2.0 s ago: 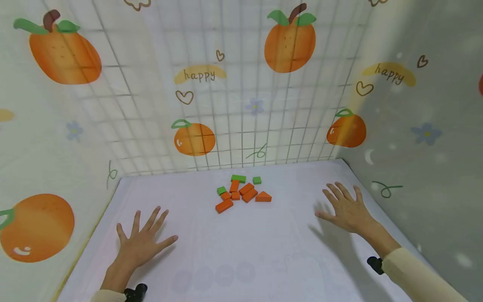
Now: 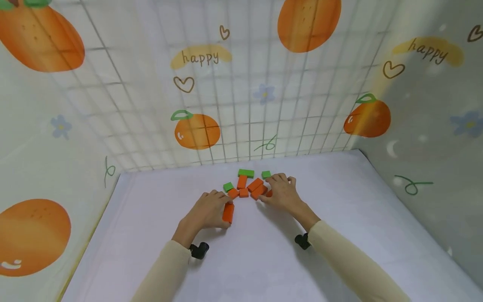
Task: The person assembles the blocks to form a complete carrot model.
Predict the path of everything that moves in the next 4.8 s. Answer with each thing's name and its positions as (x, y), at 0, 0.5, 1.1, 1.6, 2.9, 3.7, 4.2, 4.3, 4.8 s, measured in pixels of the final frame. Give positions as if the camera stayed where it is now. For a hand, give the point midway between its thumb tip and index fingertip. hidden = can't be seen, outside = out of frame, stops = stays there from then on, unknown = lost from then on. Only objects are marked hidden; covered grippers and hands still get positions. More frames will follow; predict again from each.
orange rectangular block: (228, 213) (225, 221) stops
orange rectangular block: (259, 192) (259, 192) (258, 190) (239, 214) (233, 221) stops
orange rectangular block: (255, 185) (255, 185) (255, 185) (255, 185) (254, 184) (256, 184) (254, 190) (252, 193) (247, 208)
left hand: (230, 213) (227, 221) (223, 222) stops
right hand: (260, 189) (259, 189) (255, 193) (239, 215) (252, 184) (253, 184) (253, 191) (251, 194) (246, 208)

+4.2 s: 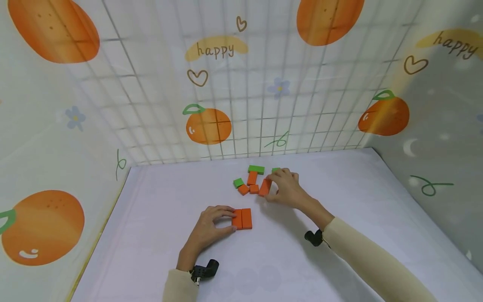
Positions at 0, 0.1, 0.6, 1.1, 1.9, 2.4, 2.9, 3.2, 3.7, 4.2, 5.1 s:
orange rectangular block: (265, 187) (263, 191) (258, 205) (256, 215) stops
small orange square block: (254, 189) (254, 189) (254, 189) (254, 189) (254, 189) (254, 189) (254, 189) (254, 190) (254, 204) (245, 225) (243, 233)
right hand: (264, 188) (263, 191) (257, 205) (256, 215) (256, 196) (254, 187) (254, 189) (255, 192) (255, 206) (246, 226) (244, 230)

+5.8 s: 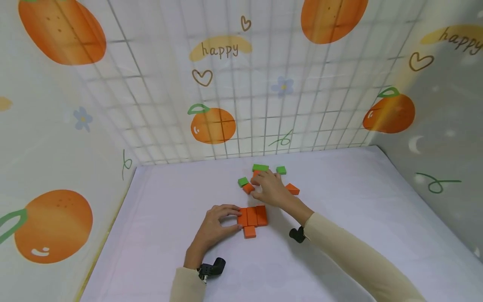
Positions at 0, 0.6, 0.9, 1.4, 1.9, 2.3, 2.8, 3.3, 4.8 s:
small orange square block: (248, 188) (250, 190) (251, 189) (259, 202) (261, 224) (262, 232) stops
right hand: (250, 188) (249, 190) (249, 190) (257, 204) (259, 225) (260, 232) (258, 231) (262, 207) (261, 182)

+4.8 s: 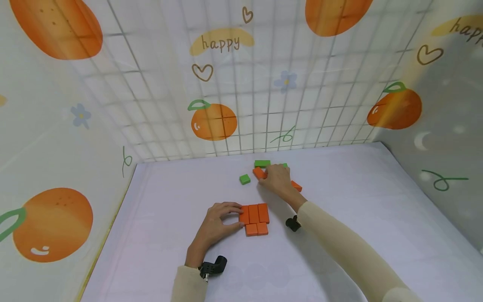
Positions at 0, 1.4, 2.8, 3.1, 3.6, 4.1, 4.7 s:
orange rectangular block: (259, 174) (261, 209) (259, 241) stops
right hand: (263, 179) (268, 212) (265, 240) (272, 217) (289, 185) (289, 185) (289, 191)

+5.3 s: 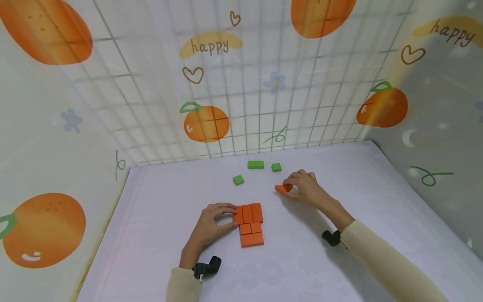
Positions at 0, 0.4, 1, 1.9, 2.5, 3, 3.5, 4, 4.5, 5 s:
orange triangular block: (283, 189) (274, 201) (260, 233) (253, 248) stops
green rectangular block: (256, 164) (256, 164) (256, 164) (256, 164) (256, 164) (256, 164) (255, 165) (256, 167) (254, 176) (245, 199)
right hand: (282, 191) (275, 204) (259, 235) (251, 249) (256, 215) (259, 180) (259, 164) (259, 168) (259, 178) (250, 198)

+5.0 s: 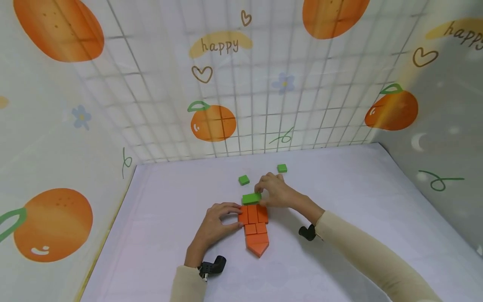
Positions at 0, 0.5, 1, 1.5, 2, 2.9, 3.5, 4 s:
small green square block: (244, 180) (244, 180) (244, 180) (242, 183) (239, 193) stops
small green square block: (282, 168) (282, 168) (282, 168) (282, 168) (282, 168) (282, 168) (273, 177) (264, 191)
right hand: (256, 198) (257, 199) (248, 179) (243, 183) (240, 191) (279, 167) (274, 177) (265, 192)

